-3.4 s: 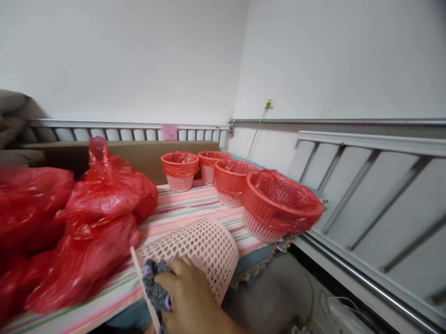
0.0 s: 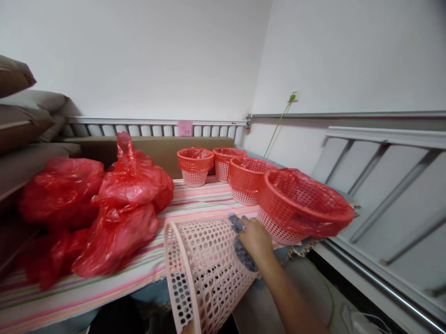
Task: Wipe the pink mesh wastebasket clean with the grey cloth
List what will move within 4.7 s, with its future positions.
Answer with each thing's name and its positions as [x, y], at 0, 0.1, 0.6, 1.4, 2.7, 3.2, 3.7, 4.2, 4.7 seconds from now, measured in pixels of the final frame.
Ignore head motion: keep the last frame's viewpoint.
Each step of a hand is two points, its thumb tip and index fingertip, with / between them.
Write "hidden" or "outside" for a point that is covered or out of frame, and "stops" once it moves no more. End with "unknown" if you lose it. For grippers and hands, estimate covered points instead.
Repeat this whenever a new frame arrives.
pink mesh wastebasket: hidden hidden [210, 247] [208, 267] [213, 257] [212, 263] [212, 270] [214, 256] [208, 272]
grey cloth: [241, 244] [244, 247] [177, 263] [244, 244] [196, 268] [238, 244] [244, 253] [185, 275] [243, 245]
right hand: [242, 234]/[236, 225] [251, 232]/[245, 222] [183, 277]/[173, 254] [249, 232]/[245, 220] [206, 251]/[196, 233] [244, 235]/[235, 223] [248, 240]/[242, 226] [194, 273]/[183, 251] [249, 232]/[243, 220]

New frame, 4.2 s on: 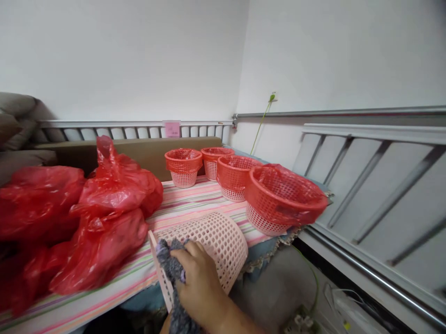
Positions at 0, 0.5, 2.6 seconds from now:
pink mesh wastebasket: [203, 254] [197, 271] [173, 251]
grey cloth: [173, 276] [231, 240] [205, 229]
left hand: [214, 279]/[215, 272] outside/[208, 291] [182, 291]/[184, 254]
right hand: [182, 273]/[170, 253] [236, 228]/[230, 217] [207, 218]/[207, 204]

